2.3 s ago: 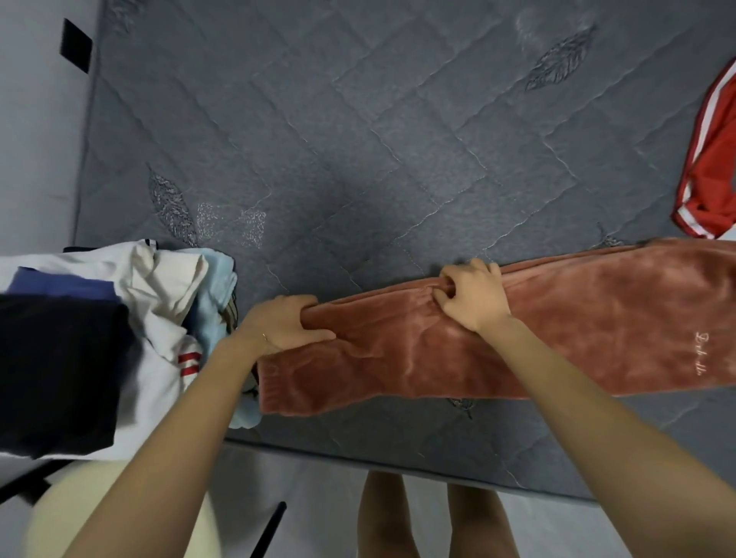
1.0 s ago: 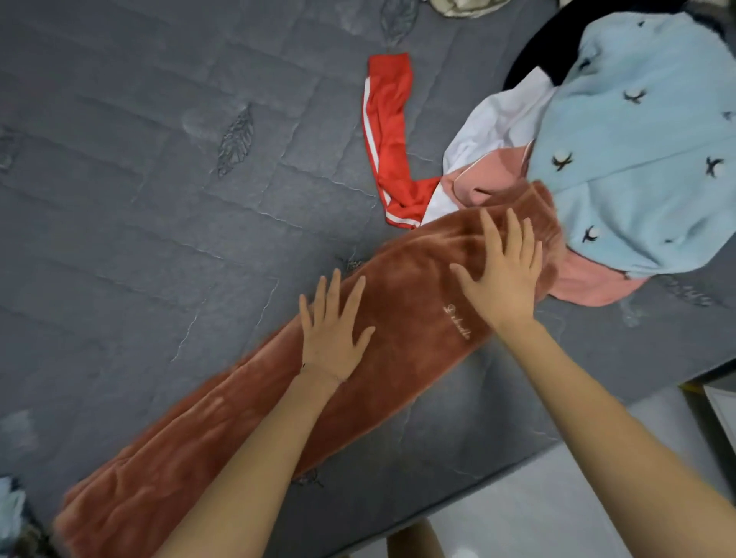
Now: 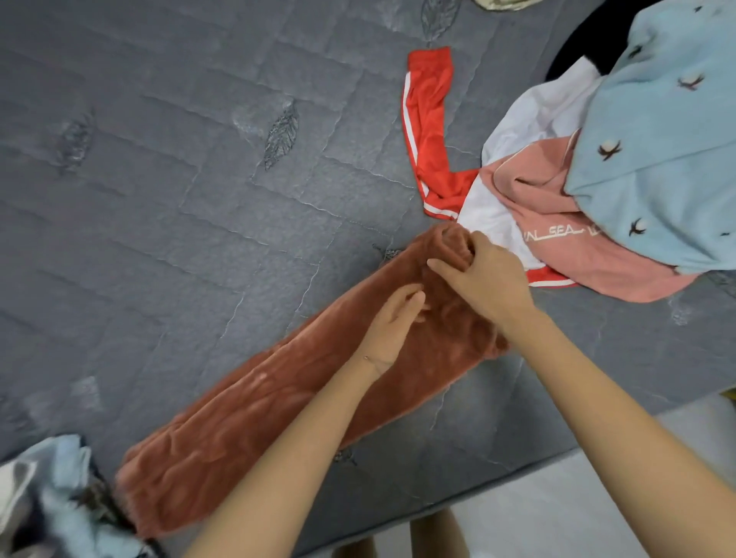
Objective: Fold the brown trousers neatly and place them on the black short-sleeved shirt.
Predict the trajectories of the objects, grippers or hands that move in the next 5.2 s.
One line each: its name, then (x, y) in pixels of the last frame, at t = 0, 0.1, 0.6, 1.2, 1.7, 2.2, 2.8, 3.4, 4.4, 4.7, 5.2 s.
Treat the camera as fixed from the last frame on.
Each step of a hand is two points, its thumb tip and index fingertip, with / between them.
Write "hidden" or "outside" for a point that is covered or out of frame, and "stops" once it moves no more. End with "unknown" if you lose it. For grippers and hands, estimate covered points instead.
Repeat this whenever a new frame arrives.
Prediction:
brown fleece trousers: (333, 368) (322, 382) (308, 388) (265, 413) (264, 419) (264, 419) (300, 380) (239, 411) (233, 414) (233, 414) (253, 448)
left hand: (422, 294)/(431, 288) (381, 289)/(400, 291) (263, 372)/(252, 365) (155, 479)/(145, 464) (141, 480)/(111, 449) (222, 457)/(198, 422) (331, 384)/(308, 345) (210, 383)/(252, 372) (224, 431)/(184, 409) (207, 434)/(166, 425) (205, 480)/(226, 475)
right hand: (431, 260)/(461, 245) (383, 276)/(415, 263) (281, 394)/(275, 373) (265, 410)/(258, 357) (264, 400)/(266, 357) (285, 371)/(295, 318) (364, 310)/(372, 318) (208, 390)/(217, 375) (209, 404)/(209, 360) (175, 396)/(179, 338) (219, 428)/(252, 412)

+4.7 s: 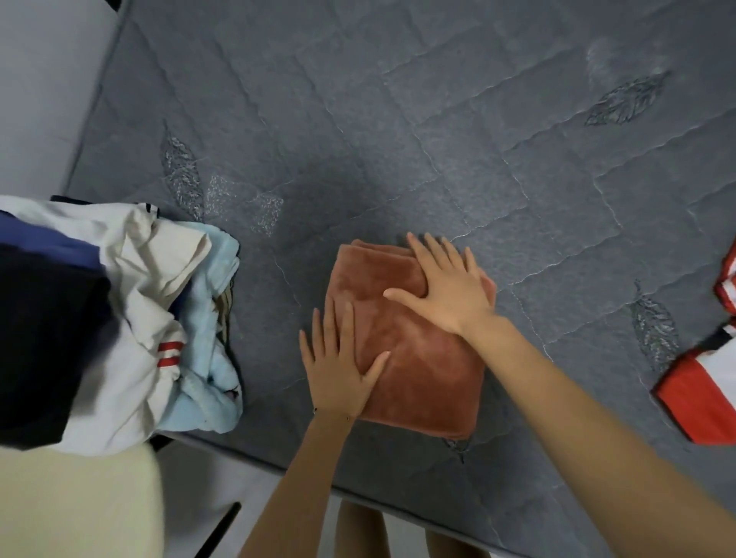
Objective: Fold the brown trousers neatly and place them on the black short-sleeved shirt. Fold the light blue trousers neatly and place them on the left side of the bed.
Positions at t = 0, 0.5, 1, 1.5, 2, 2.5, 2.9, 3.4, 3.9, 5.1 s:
brown fleece trousers: (408, 339) (412, 387) (388, 393) outside outside outside outside outside outside outside
left hand: (384, 343)/(340, 302) (372, 389)/(355, 386) (320, 369)/(336, 370) unknown
right hand: (387, 288)/(411, 233) (436, 360)/(435, 355) (453, 370)/(415, 383) unknown

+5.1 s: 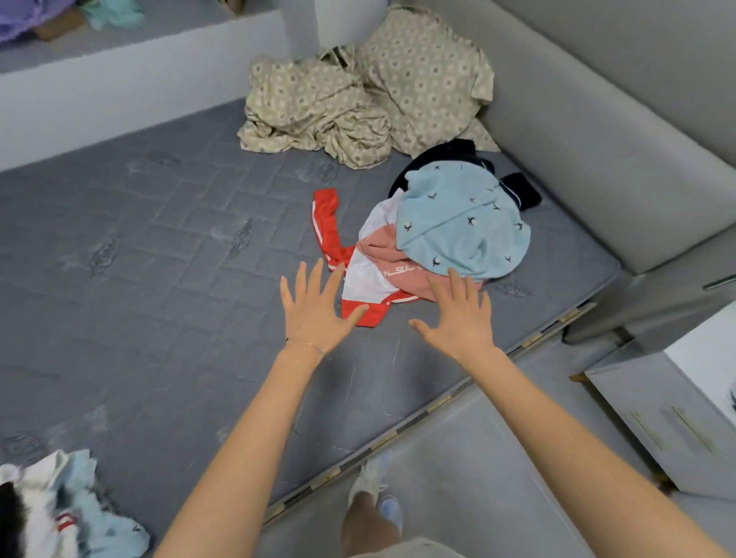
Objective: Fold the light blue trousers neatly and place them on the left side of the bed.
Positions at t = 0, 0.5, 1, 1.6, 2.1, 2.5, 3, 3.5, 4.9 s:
light blue patterned trousers: (462, 221) (462, 221) (462, 221) (462, 221) (456, 212) (477, 189) (448, 207) (277, 334) (62, 416)
left hand: (367, 305)/(340, 263) (440, 232)/(421, 201) (494, 193)/(466, 179) (505, 192)/(490, 179) (484, 211)/(481, 201) (483, 172)/(480, 179) (410, 175)/(410, 187) (198, 281)/(202, 301) (33, 407)/(34, 422)
right hand: (411, 317)/(432, 270) (485, 246)/(506, 215) (525, 211)/(536, 186) (504, 208)/(518, 199) (505, 229)/(516, 225) (519, 190)/(521, 192) (466, 162)/(469, 166) (293, 256)/(302, 262) (23, 303)/(26, 298)

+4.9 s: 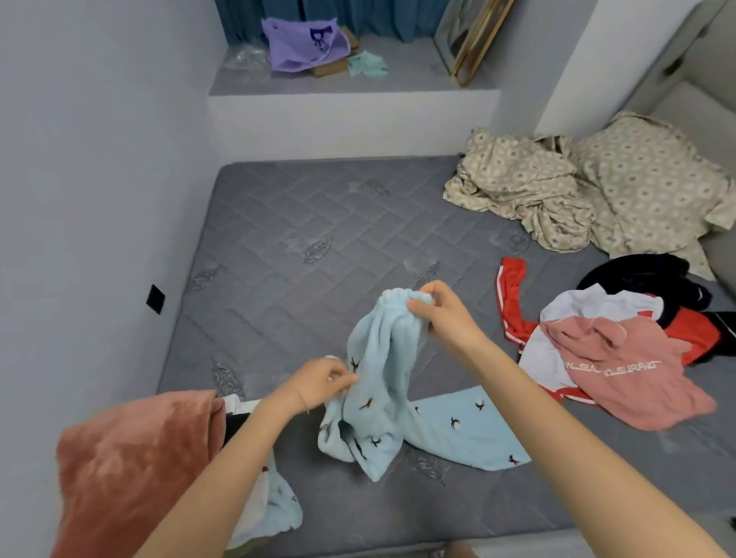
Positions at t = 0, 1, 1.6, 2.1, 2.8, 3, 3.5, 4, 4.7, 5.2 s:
light blue patterned trousers: (385, 397) (503, 387) (483, 386) (470, 406) (470, 234) (466, 191) (449, 116) (410, 281) (443, 332) (431, 320)
left hand: (356, 377)/(349, 389) (438, 289)/(444, 280) (387, 315)/(358, 322) (379, 324)/(371, 319) outside outside unknown
right hand: (408, 302)/(419, 301) (605, 229)/(612, 213) (581, 251)/(573, 243) (555, 332)/(564, 329) outside/(684, 6) outside outside (500, 134)/(479, 138) (465, 195)/(460, 210) (479, 191)/(452, 194)

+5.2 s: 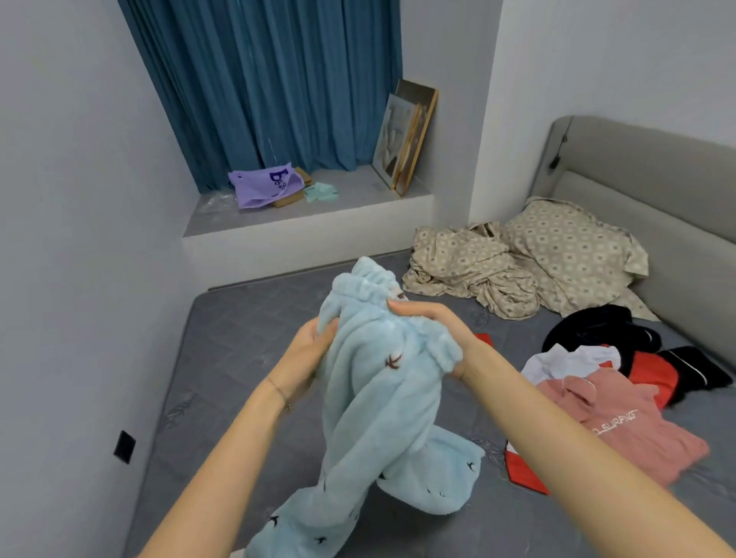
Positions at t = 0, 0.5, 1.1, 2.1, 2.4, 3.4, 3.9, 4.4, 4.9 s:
light blue patterned trousers: (374, 420) (450, 417) (484, 440) (442, 471) (435, 463) (445, 462) (417, 451) (413, 461) (383, 441)
left hand: (345, 310)/(356, 307) (467, 331)/(467, 337) (499, 401)/(489, 397) (379, 465)/(372, 478) (377, 455)/(371, 470) (406, 437)/(401, 440) (323, 435)/(324, 440) (304, 454)/(302, 436) (272, 437)/(270, 446)
right hand: (380, 310)/(359, 316) (502, 345)/(483, 345) (551, 402)/(554, 404) (412, 452)/(418, 456) (417, 448)/(421, 448) (416, 442)/(423, 448) (417, 419)/(421, 421) (407, 428)/(408, 421) (419, 395)/(420, 399)

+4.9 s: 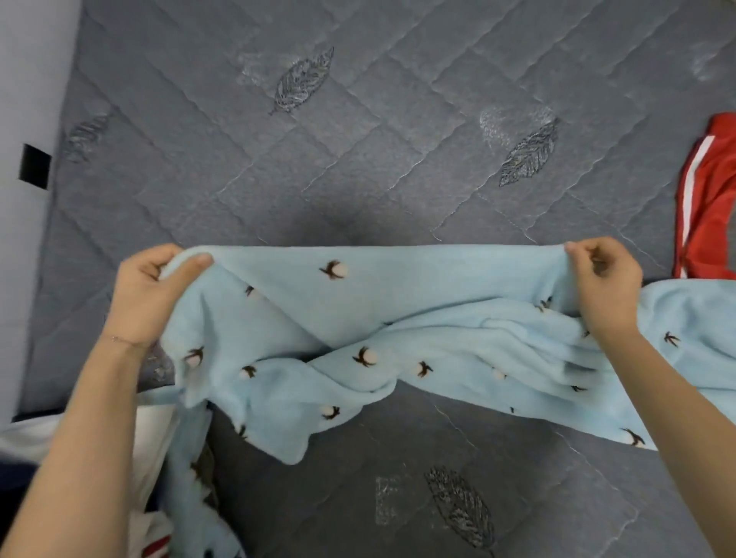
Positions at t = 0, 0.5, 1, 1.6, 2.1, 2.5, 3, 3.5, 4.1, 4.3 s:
light blue patterned trousers: (460, 334) (475, 331) (485, 337) (482, 344) (482, 329) (502, 331) (494, 328) (491, 332) (479, 316) (484, 318)
left hand: (209, 257)/(204, 276) (282, 319)/(272, 305) (272, 361)/(259, 330) (231, 347)/(214, 318) (286, 360)/(276, 350) (236, 314)/(230, 305) (312, 338)/(301, 359) (291, 321)/(282, 317) (230, 283)/(211, 273) (218, 287)/(211, 299)
right hand: (572, 246)/(568, 254) (470, 310)/(483, 283) (504, 321)/(497, 325) (493, 331)/(491, 313) (509, 327)/(525, 295) (589, 286)/(584, 282) (569, 285)/(573, 285) (570, 283)/(597, 311) (551, 284)/(571, 265) (487, 348)/(509, 337)

